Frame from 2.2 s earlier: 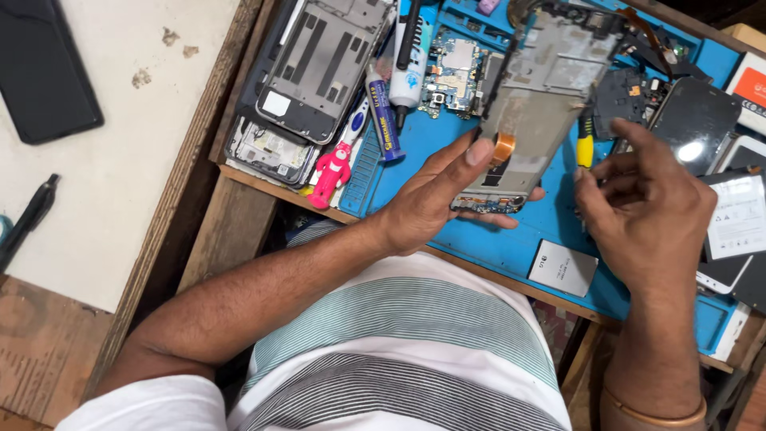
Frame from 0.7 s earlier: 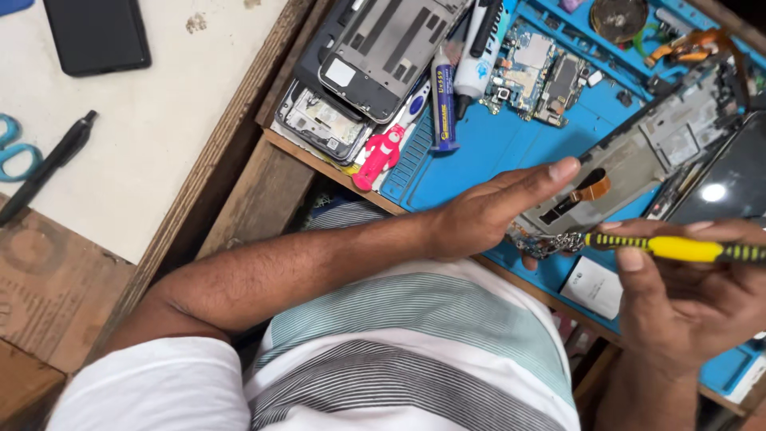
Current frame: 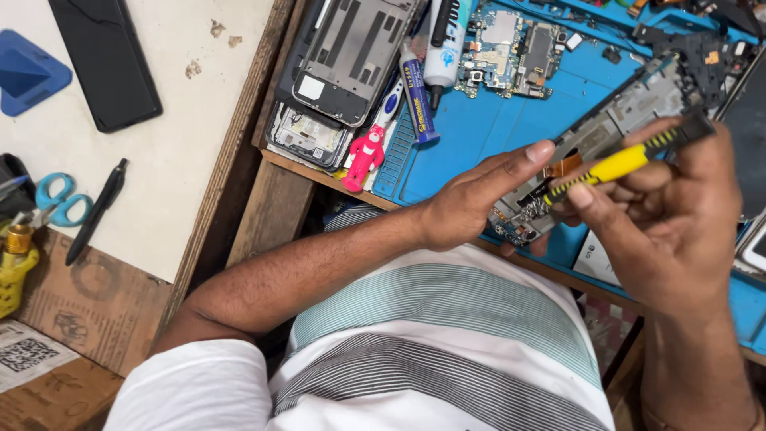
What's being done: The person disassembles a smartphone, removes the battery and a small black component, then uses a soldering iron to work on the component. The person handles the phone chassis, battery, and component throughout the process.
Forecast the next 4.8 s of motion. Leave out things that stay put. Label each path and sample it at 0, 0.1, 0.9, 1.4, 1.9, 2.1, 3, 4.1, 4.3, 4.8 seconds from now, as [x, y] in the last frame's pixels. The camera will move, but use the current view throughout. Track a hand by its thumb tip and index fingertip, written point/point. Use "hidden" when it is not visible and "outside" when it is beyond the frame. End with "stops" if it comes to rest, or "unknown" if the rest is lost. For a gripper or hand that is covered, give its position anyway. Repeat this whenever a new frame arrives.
gray phone chassis with orange flex cable: [592, 146] [601, 147] [637, 110] [641, 116] [640, 124] [644, 128] [556, 174] [546, 196] [554, 202] [554, 255]
yellow and black screwdriver: [620, 164] [621, 162] [528, 150] [524, 166] [572, 157] [536, 175] [643, 130] stops
green and black screwdriver: hidden hidden hidden hidden hidden hidden [752, 282] [656, 304] [684, 300] [732, 337]
small blue charging circuit board: [512, 230] [521, 231] [525, 223] [528, 227] [535, 228] [530, 229] [635, 240] [612, 203] [606, 205] [613, 265]
left hand: [540, 144]/[575, 192] [549, 144]/[584, 172] [536, 142]/[578, 188] [545, 150]/[577, 192] [550, 143]/[589, 198] [540, 150]/[589, 182] [610, 260]/[617, 136] [528, 255]/[550, 157] [549, 259]/[572, 151] [560, 300]/[581, 211]
right hand: [589, 186]/[637, 141] [593, 184]/[645, 132] [562, 199]/[581, 125] [554, 220]/[582, 165] [582, 211]/[626, 155] [568, 231]/[599, 175] [760, 241]/outside [633, 318]/[634, 294] [659, 307]/[670, 269] [671, 325]/[687, 296]

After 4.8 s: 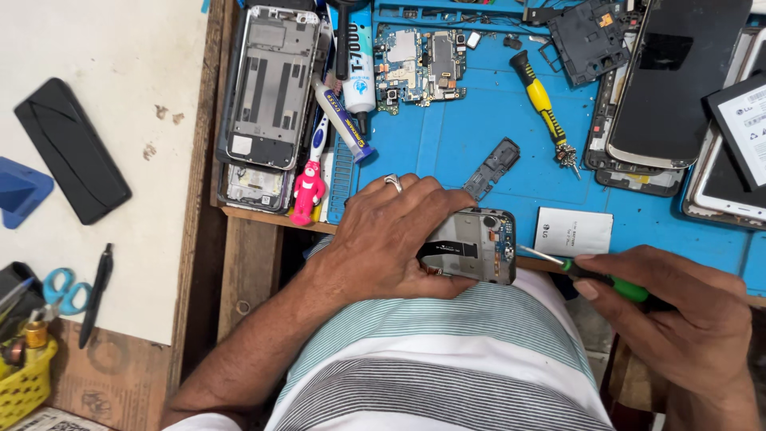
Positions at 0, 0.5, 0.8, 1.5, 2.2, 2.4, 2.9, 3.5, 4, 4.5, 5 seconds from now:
gray phone chassis with orange flex cable: [455, 245] [465, 253] [460, 256] [468, 264] [467, 261] [475, 243] [474, 235] [493, 222] [433, 186] [382, 132] [378, 127]
green and black screwdriver: [622, 286] [643, 306] [646, 308] [629, 307] [633, 297] [643, 280] [598, 251] [570, 212] [570, 224] [559, 229] [617, 224]
small blue charging circuit board: [506, 243] [513, 255] [512, 258] [517, 262] [520, 259] [527, 235] [521, 227] [540, 213] [536, 223] [431, 207] [431, 203]
left hand: [473, 285]/[466, 202] [483, 298]/[478, 210] [476, 309]/[484, 212] [478, 316]/[494, 219] [480, 317]/[492, 215] [487, 298]/[488, 193] [485, 289]/[482, 182] [491, 273]/[494, 179] [499, 298]/[492, 150] [318, 137]/[448, 117] [304, 111]/[441, 104]
right hand: [584, 285]/[592, 255] [595, 309]/[596, 277] [597, 309]/[595, 279] [588, 309]/[586, 280] [593, 300]/[587, 273] [604, 272]/[606, 242] [569, 248]/[576, 204] [550, 215]/[567, 158] [541, 232]/[578, 144] [571, 203]/[565, 184] [574, 221]/[570, 205]

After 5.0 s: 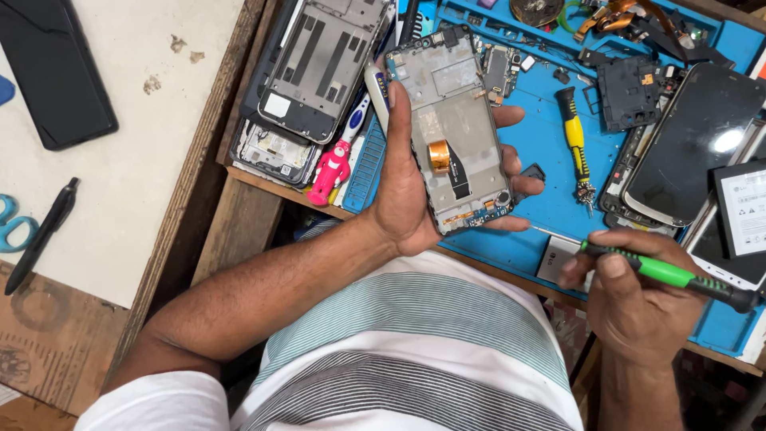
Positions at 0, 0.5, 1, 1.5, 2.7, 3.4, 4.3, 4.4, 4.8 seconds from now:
gray phone chassis with orange flex cable: [450, 129] [447, 147] [462, 158] [468, 166] [448, 160] [453, 160] [435, 143] [436, 142] [447, 140]
green and black screwdriver: [656, 269] [596, 309] [587, 342] [576, 355] [550, 346] [613, 348] [534, 332] [539, 331] [576, 348]
small blue charging circuit board: [485, 214] [489, 220] [502, 227] [511, 238] [515, 225] [517, 234] [511, 211] [515, 207] [520, 230]
left hand: [382, 94]/[516, 123] [373, 93]/[499, 135] [381, 92]/[502, 146] [386, 99]/[505, 156] [397, 105]/[490, 142] [405, 110]/[500, 152] [404, 121]/[489, 138] [401, 108]/[485, 136] [388, 119]/[505, 147]
right hand: [605, 259]/[601, 243] [542, 269]/[558, 257] [537, 285]/[557, 284] [527, 300]/[548, 297] [522, 283]/[533, 277] [565, 296]/[584, 279] [519, 261]/[522, 261] [521, 258]/[524, 260] [541, 296]/[549, 285]

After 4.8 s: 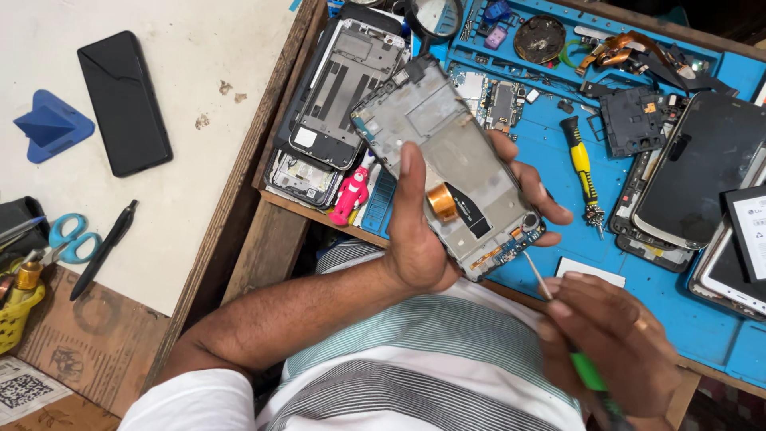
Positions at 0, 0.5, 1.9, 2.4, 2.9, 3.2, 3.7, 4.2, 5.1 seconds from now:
gray phone chassis with orange flex cable: [448, 168] [447, 148] [494, 190] [491, 192] [505, 194] [501, 181] [496, 178] [513, 186] [488, 187]
green and black screwdriver: [584, 368] [544, 259] hidden [569, 287] stops
small blue charging circuit board: [515, 247] [488, 226] hidden [506, 275] [506, 279] [507, 269] [501, 265] [507, 263] [518, 259]
left hand: [396, 150]/[500, 173] [395, 155]/[510, 146] [511, 234]/[532, 208] [459, 150]/[544, 201] [469, 153]/[557, 197] [456, 139]/[551, 189] [464, 145]/[548, 193] [491, 173]/[553, 204] [472, 142]/[528, 177]
right hand: [548, 316]/[555, 304] [543, 276]/[584, 268] [520, 272]/[529, 259] [525, 277]/[541, 256] [525, 267]/[535, 254] [523, 271]/[528, 259] [513, 277]/[523, 260] [511, 279]/[522, 264] [526, 262]/[524, 251]

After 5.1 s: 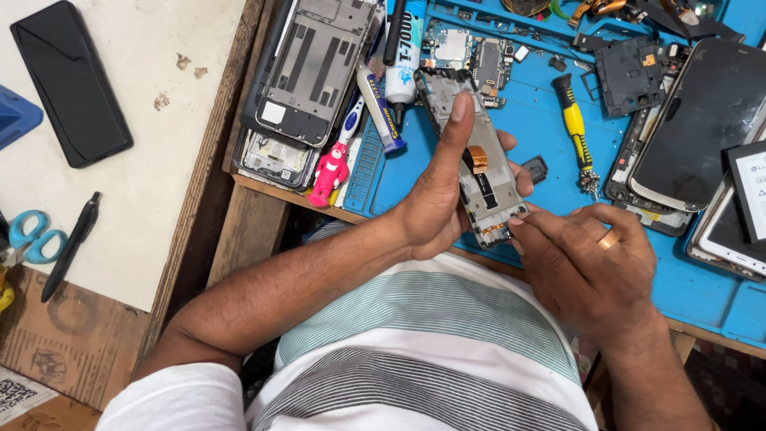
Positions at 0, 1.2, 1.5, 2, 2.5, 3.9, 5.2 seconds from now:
gray phone chassis with orange flex cable: [473, 156] [486, 153] [487, 160] [476, 142] [483, 148] [501, 162] [263, 16]
small blue charging circuit board: [507, 231] [529, 230] [539, 228] [538, 211] [533, 232] [632, 193] [611, 128]
left hand: [452, 105]/[516, 142] [485, 107]/[532, 137] [478, 111]/[527, 139] [465, 103]/[524, 119] [495, 120]/[539, 133] [518, 149]/[560, 142] [158, 21]/outside
right hand: [516, 234]/[513, 222] [538, 228]/[538, 222] [552, 225]/[551, 218] [546, 224]/[570, 202] [539, 235]/[545, 230] [667, 197]/[648, 197] [630, 126]/[639, 122]

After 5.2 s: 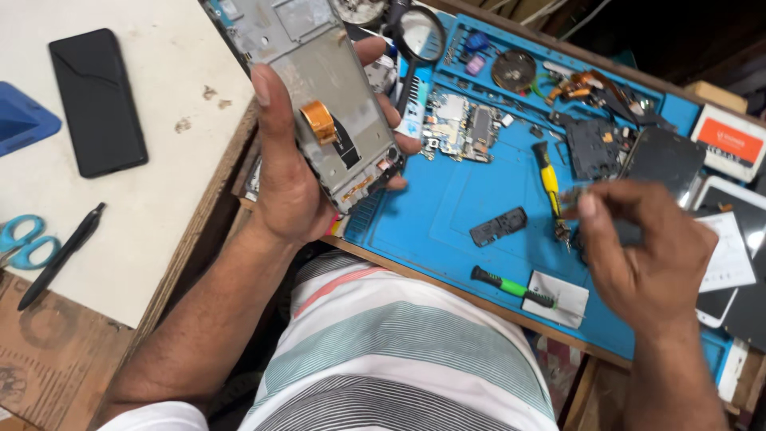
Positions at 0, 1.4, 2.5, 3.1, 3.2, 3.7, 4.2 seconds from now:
gray phone chassis with orange flex cable: [317, 90] [489, 169] [484, 171] [491, 170] [493, 169] [496, 175] [499, 183]
left hand: [252, 92]/[377, 54] [443, 146]/[517, 162] [428, 153]/[511, 170] [433, 158]/[515, 175] [435, 158]/[514, 175] [452, 177]/[516, 193] [455, 183]/[522, 214]
right hand: [589, 198]/[596, 195] [512, 247]/[529, 211] [508, 252]/[517, 240] [503, 260]/[513, 243] [500, 258]/[511, 242] [490, 258]/[503, 254] [500, 251]/[511, 242]

